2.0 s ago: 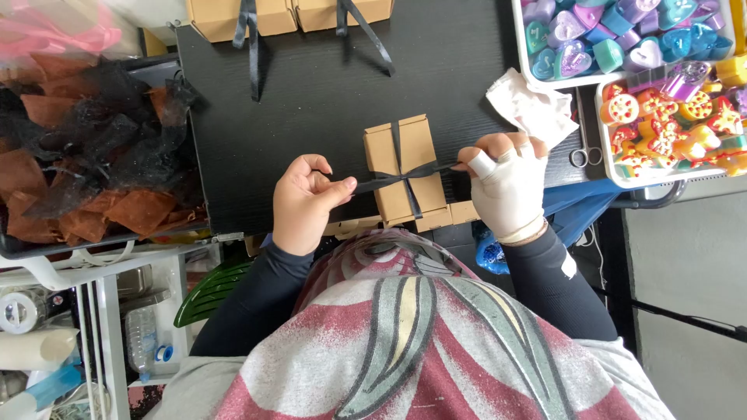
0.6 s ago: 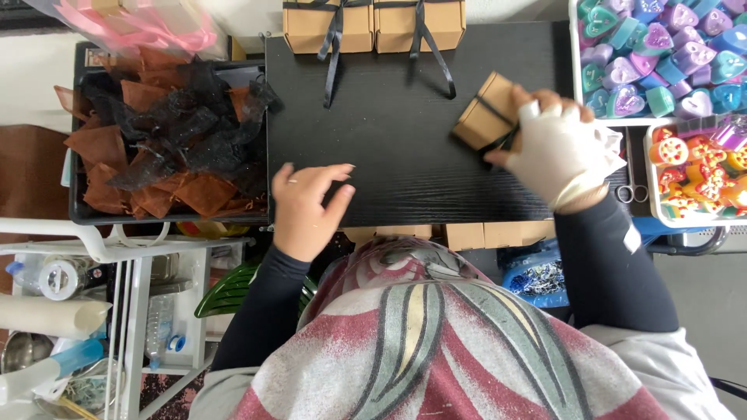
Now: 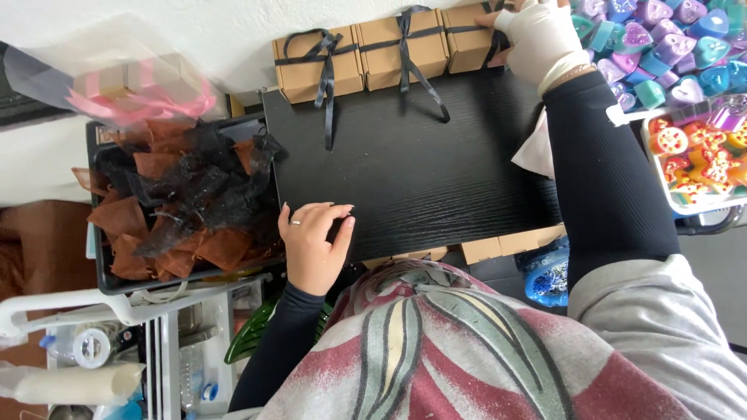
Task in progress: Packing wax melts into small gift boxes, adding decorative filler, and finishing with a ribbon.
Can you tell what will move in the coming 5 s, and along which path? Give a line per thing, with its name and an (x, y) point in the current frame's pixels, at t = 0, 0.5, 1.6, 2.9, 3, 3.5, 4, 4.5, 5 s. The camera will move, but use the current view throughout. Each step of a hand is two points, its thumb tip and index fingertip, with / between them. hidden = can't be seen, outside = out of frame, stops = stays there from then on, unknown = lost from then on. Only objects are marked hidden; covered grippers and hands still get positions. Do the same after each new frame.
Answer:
closed cardboard box tied with black ribbon: (476, 37) (496, 67) stops
open cardboard gift box: hidden hidden hidden (597, 297) (559, 276) (435, 192) (430, 161) stops
blue plastic bag: (546, 274) (546, 274) (546, 274) (546, 274) (546, 274) (546, 274) (592, 269) (580, 273) (589, 275)
left hand: (350, 219)/(348, 212) (365, 215)/(363, 207) (446, 271)/(447, 269) (497, 301)/(507, 282) (503, 292)/(513, 259) (413, 157)/(408, 176) (469, 193)/(446, 173) (545, 315)/(558, 310) (532, 298)/(528, 294)
right hand: (496, 56)/(484, 16) (513, 103)/(540, 63) (500, 244)/(510, 249) (688, 236)/(645, 222) (653, 206)/(596, 222) (565, 258)/(581, 235) (527, 295)/(554, 286) (522, 307)/(526, 303) (524, 312)/(532, 309)

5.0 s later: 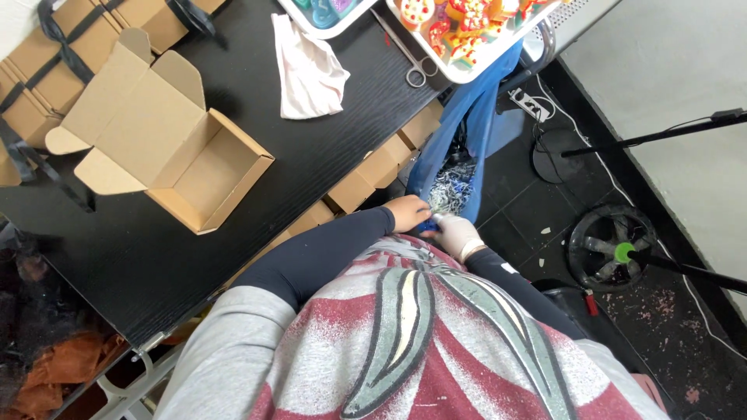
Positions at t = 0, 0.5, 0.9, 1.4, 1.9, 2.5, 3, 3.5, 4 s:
blue plastic bag: (453, 169) (456, 162) (444, 163) (447, 160) (446, 154) (440, 151) (440, 144) stops
bunch of blue and white shredded paper: hidden (445, 188) (434, 185) (423, 199) (441, 169) (442, 170) (428, 170) (439, 159) (472, 135)
left hand: (429, 214)/(428, 209) (411, 200)/(421, 197) (414, 203)/(408, 168) (410, 204)/(408, 193) (406, 205)/(395, 167) (405, 204)/(399, 196) (419, 207)/(392, 163) (403, 198)/(396, 196) (397, 195)/(395, 197)
right hand: (423, 234)/(432, 225) (446, 189)/(455, 175) (454, 183)/(454, 179) (425, 203)/(428, 181) (459, 171)/(453, 161) (455, 175)/(445, 166) (431, 180)/(421, 164) (442, 164)/(431, 142) (486, 122)/(481, 114)

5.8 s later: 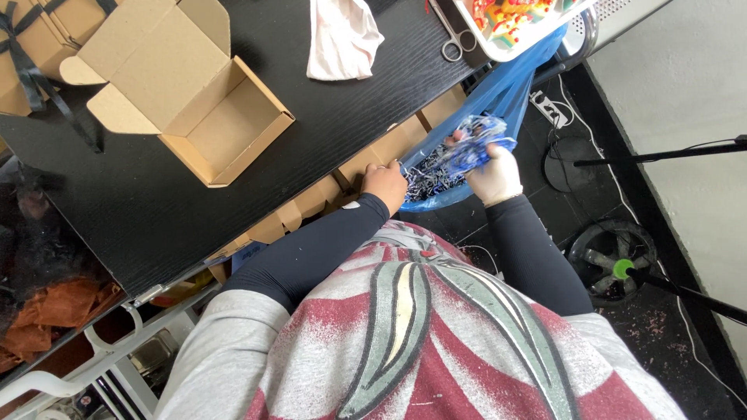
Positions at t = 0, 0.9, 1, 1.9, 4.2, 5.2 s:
open cardboard gift box: (224, 123) (224, 123) (224, 123) (224, 123) (224, 123) (262, 152)
bunch of blue and white shredded paper: (476, 142) (447, 170) (453, 166) (416, 201) (250, 192) (249, 152)
left hand: (393, 186)/(392, 187) (416, 192)/(419, 178) (413, 186)/(420, 176) (373, 160)/(415, 176) (221, 205)/(250, 150) (266, 151)/(251, 116)
right hand: (490, 143)/(475, 126) (453, 169)/(447, 172) (471, 174)/(459, 164) (410, 217)/(407, 200) (258, 204)/(216, 185) (305, 187)/(299, 174)

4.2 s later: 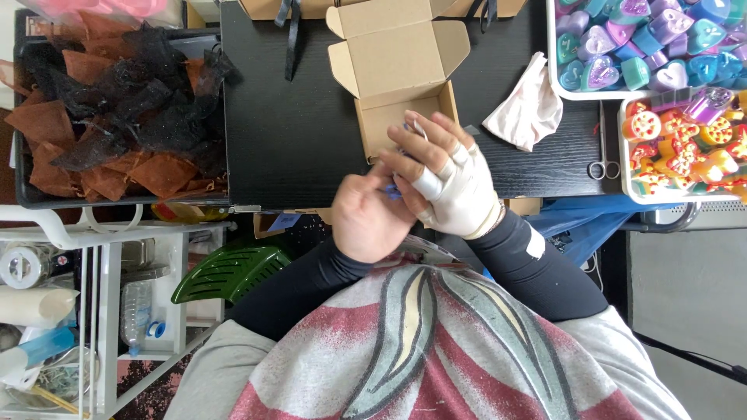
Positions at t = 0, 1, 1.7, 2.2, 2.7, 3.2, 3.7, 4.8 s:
open cardboard gift box: (404, 117) (414, 147) (411, 171) (404, 179) (405, 179) (414, 166) stops
bunch of blue and white shredded paper: (399, 175) (430, 146) (414, 174) (407, 183) (407, 182) (408, 182) (409, 178) (414, 174)
left hand: (372, 173)/(413, 141) (452, 154)/(447, 119) (413, 229)/(398, 192) (398, 237)/(385, 193) (403, 237)/(387, 195) (397, 233)/(383, 200) (399, 234)/(380, 200) (404, 226)/(397, 190)
right hand: (397, 188)/(383, 155) (420, 192)/(427, 180) (415, 239)/(420, 179) (428, 238)/(438, 183) (418, 249)/(432, 197) (422, 243)/(436, 195) (415, 247)/(426, 185) (428, 218)/(450, 182)

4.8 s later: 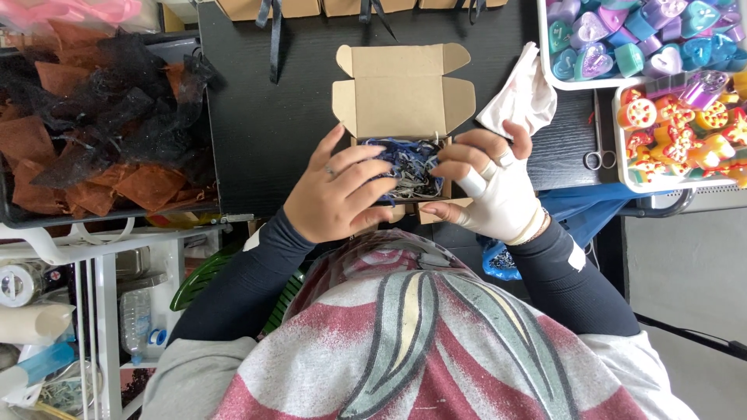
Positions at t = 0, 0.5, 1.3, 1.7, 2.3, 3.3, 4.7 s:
bunch of blue and white shredded paper: (403, 169) (397, 171) (389, 169) (400, 139) stops
white wiping cloth: (522, 96) (522, 96) (522, 96) (522, 96) (589, 198) (643, 229) (392, 151)
red and yellow star wax melt: hidden hidden hidden hidden hidden (683, 176) (380, 179)
left hand: (395, 222)/(387, 186) (388, 209)/(369, 197) (380, 207)/(381, 202) (393, 202)/(383, 194) (412, 191)/(399, 158) (406, 185)/(403, 167) (379, 191)/(371, 159)
right hand: (419, 212)/(440, 175) (402, 220)/(414, 195) (382, 204)/(401, 159) (476, 136)/(493, 129) (589, 179)/(592, 164) (642, 170)/(693, 171) (412, 189)/(412, 147)

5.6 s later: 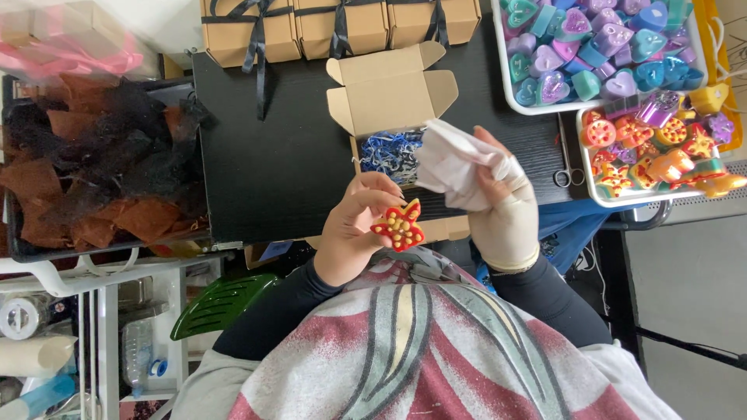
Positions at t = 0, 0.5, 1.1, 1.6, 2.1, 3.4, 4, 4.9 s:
white wiping cloth: (458, 163) (433, 197) (508, 187) (436, 212) (402, 252) (433, 221) (467, 223) (470, 237)
red and yellow star wax melt: (400, 226) (417, 226) (395, 232) (415, 245) (374, 233) (398, 239) (380, 219) (399, 231)
left hand: (388, 242)/(395, 202) (403, 240)/(398, 193) (401, 258)/(392, 218) (407, 245)/(410, 232) (393, 251)/(373, 212) (411, 247)/(391, 221) (398, 246)/(367, 200) (399, 232)/(394, 227)
right hand: (482, 172)/(479, 135) (439, 218)/(448, 190) (526, 196)/(534, 158) (450, 227)/(437, 183) (398, 258)/(389, 243) (417, 229)/(429, 212) (473, 213)/(465, 204) (468, 243)/(465, 236)

